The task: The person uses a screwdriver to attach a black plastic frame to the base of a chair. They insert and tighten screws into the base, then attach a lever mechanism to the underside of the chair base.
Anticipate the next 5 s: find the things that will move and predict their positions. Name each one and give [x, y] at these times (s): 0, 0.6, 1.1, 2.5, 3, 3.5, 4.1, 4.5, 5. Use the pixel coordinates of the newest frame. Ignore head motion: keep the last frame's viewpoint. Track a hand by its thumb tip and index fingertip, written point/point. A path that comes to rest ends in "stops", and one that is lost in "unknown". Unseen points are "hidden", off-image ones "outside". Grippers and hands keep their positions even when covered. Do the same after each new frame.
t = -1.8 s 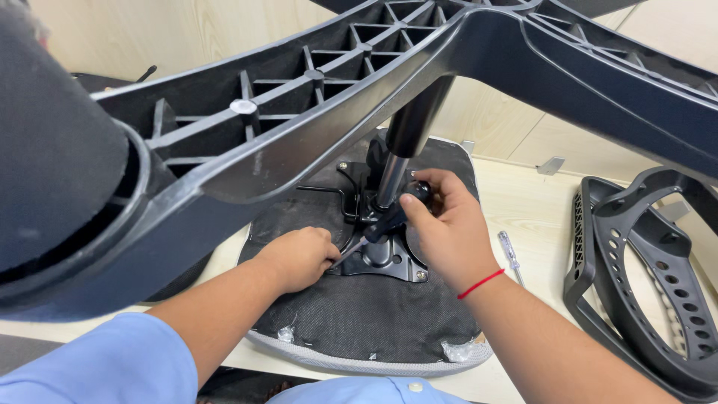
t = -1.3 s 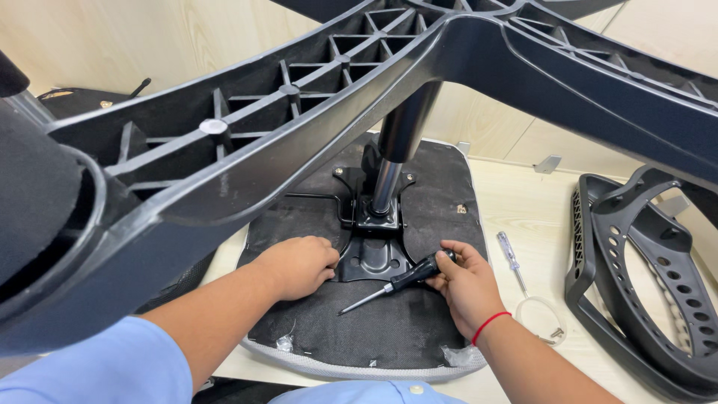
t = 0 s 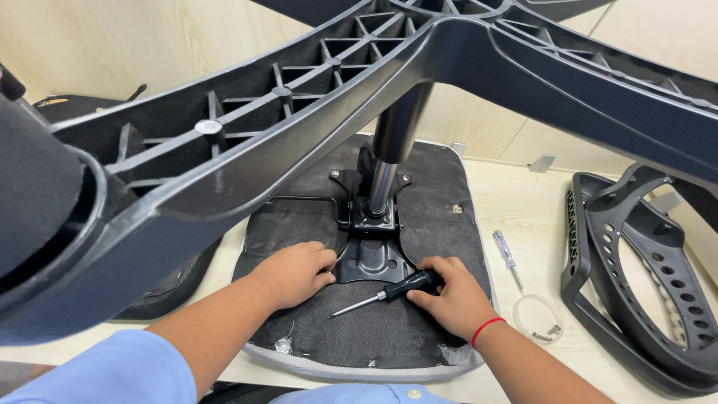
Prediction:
black-handled screwdriver: [395, 291] [395, 297] [394, 296] [393, 301] [393, 299] [392, 299] [392, 298] [439, 287] [439, 287]
left hand: [331, 280]/[323, 274] [329, 278]/[324, 272] [331, 274]/[326, 265] [334, 280]/[327, 270] [335, 270]/[317, 275] [314, 285]/[326, 282] [330, 273]/[322, 270] [340, 263]/[319, 272] [329, 261]/[330, 277]
right hand: [411, 297]/[419, 269] [412, 311]/[417, 277] [406, 299]/[421, 269] [408, 291]/[422, 273] [407, 291]/[420, 271] [407, 291]/[420, 270] [407, 286]/[421, 270] [398, 262]/[412, 244] [327, 277]/[330, 265]

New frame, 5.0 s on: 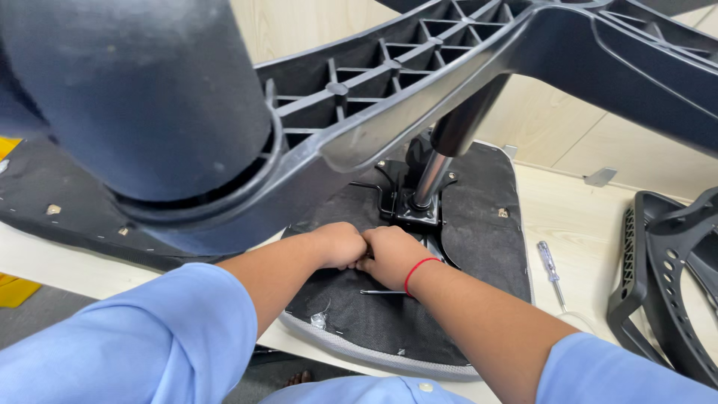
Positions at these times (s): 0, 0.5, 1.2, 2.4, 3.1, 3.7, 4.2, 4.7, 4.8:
left hand: [362, 248]/[360, 264] [354, 264]/[357, 259] [346, 243]/[353, 242] [350, 228]/[353, 241] [343, 241]/[348, 238] [328, 270]/[339, 244] [331, 272]/[344, 241] [329, 271]/[354, 230] [329, 271]/[354, 231]

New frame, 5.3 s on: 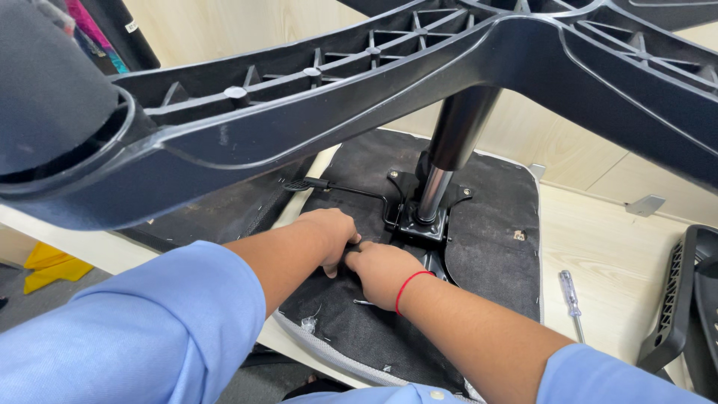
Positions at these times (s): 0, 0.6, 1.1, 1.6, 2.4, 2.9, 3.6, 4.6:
black-handled screwdriver: [368, 303] [368, 303] [368, 303] [368, 303] [368, 303] [368, 303] [415, 309] [505, 307]
small metal screw: hidden hidden hidden hidden [587, 343] [576, 377] hidden hidden
left hand: [325, 276]/[357, 239] [327, 275]/[356, 243] [324, 276]/[356, 239] [323, 274]/[338, 249] [319, 273]/[342, 255] [317, 271]/[340, 251] [314, 272]/[332, 244] [418, 343]/[436, 309]
right hand: [364, 277]/[352, 265] [366, 279]/[353, 271] [367, 281]/[355, 272] [365, 278]/[350, 268] [596, 359]/[593, 349] [588, 375]/[591, 369] [454, 332]/[461, 311] [540, 284]/[580, 257]

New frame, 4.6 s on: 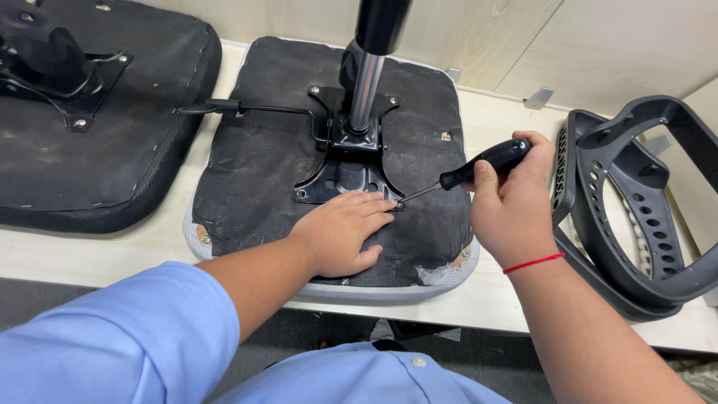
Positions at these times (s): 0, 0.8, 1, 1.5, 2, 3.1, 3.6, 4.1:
black-handled screwdriver: [469, 172] [418, 157] [426, 160] [426, 152] [426, 155] [428, 157] [434, 160] [438, 151]
left hand: [376, 251]/[387, 217] [370, 239]/[372, 194] [336, 236]/[344, 172] [323, 238]/[308, 155] [372, 189]/[365, 150] [435, 181]/[440, 152] [431, 183]/[432, 159] [423, 184]/[420, 169]
right hand: [481, 167]/[514, 134] [414, 118]/[431, 128] [428, 131]/[439, 133] [426, 134]/[440, 134] [423, 123]/[438, 139] [423, 135]/[452, 154] [434, 143]/[446, 147] [446, 162]/[439, 139]

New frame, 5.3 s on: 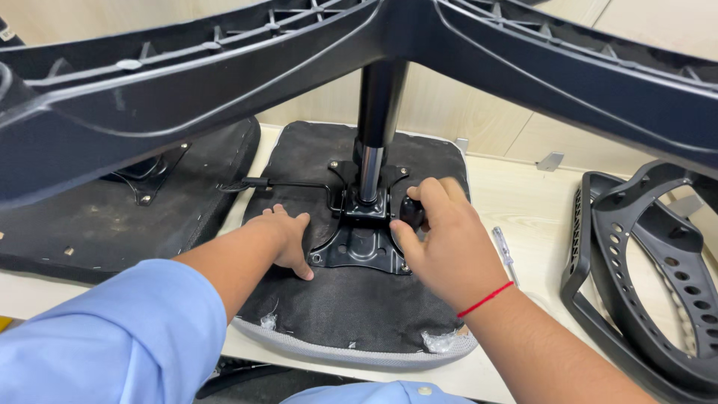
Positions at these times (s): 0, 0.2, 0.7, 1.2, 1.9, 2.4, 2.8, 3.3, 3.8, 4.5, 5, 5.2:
black-handled screwdriver: [412, 219] [409, 222] [423, 224] [424, 223] [410, 219] [424, 219] [427, 220] [424, 217] [419, 216] [419, 215] [421, 226] [421, 222]
left hand: [308, 282]/[303, 216] [308, 283]/[302, 220] [308, 283]/[304, 217] [306, 283]/[302, 217] [301, 254]/[299, 218] [280, 265]/[306, 221] [280, 266]/[305, 221] [281, 264]/[305, 221] [364, 235]/[359, 229] [429, 237]/[437, 208] [417, 240]/[436, 218] [420, 243]/[431, 217]
right hand: [393, 226]/[412, 200] [392, 225]/[411, 205] [425, 204]/[430, 198] [439, 202]/[439, 198] [409, 205]/[419, 196] [422, 199]/[444, 195] [434, 202]/[445, 192] [430, 202]/[439, 191] [426, 198]/[428, 177] [426, 208]/[424, 195] [427, 213]/[428, 197] [435, 222]/[433, 199]

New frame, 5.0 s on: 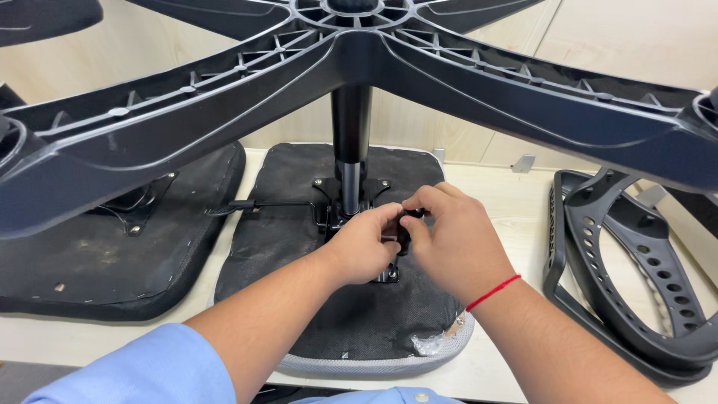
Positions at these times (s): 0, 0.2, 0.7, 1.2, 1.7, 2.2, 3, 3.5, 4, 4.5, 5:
small metal screw: [393, 274] [390, 274] [382, 275] stops
left hand: [402, 248]/[418, 226] [405, 250]/[414, 224] [403, 241]/[416, 223] [401, 236]/[417, 211] [400, 238]/[415, 215] [402, 240]/[414, 219] [405, 234]/[418, 215] [403, 239]/[420, 217] [405, 239]/[421, 217] [401, 237]/[417, 210] [406, 239]/[418, 217]
right hand: [406, 221]/[407, 206] [415, 229]/[413, 208] [407, 208]/[413, 194] [409, 202]/[417, 183] [404, 204]/[413, 190] [411, 203]/[417, 191] [418, 202]/[424, 188] [417, 209]/[423, 191] [410, 211]/[417, 192] [413, 205]/[422, 188] [407, 201]/[418, 190]

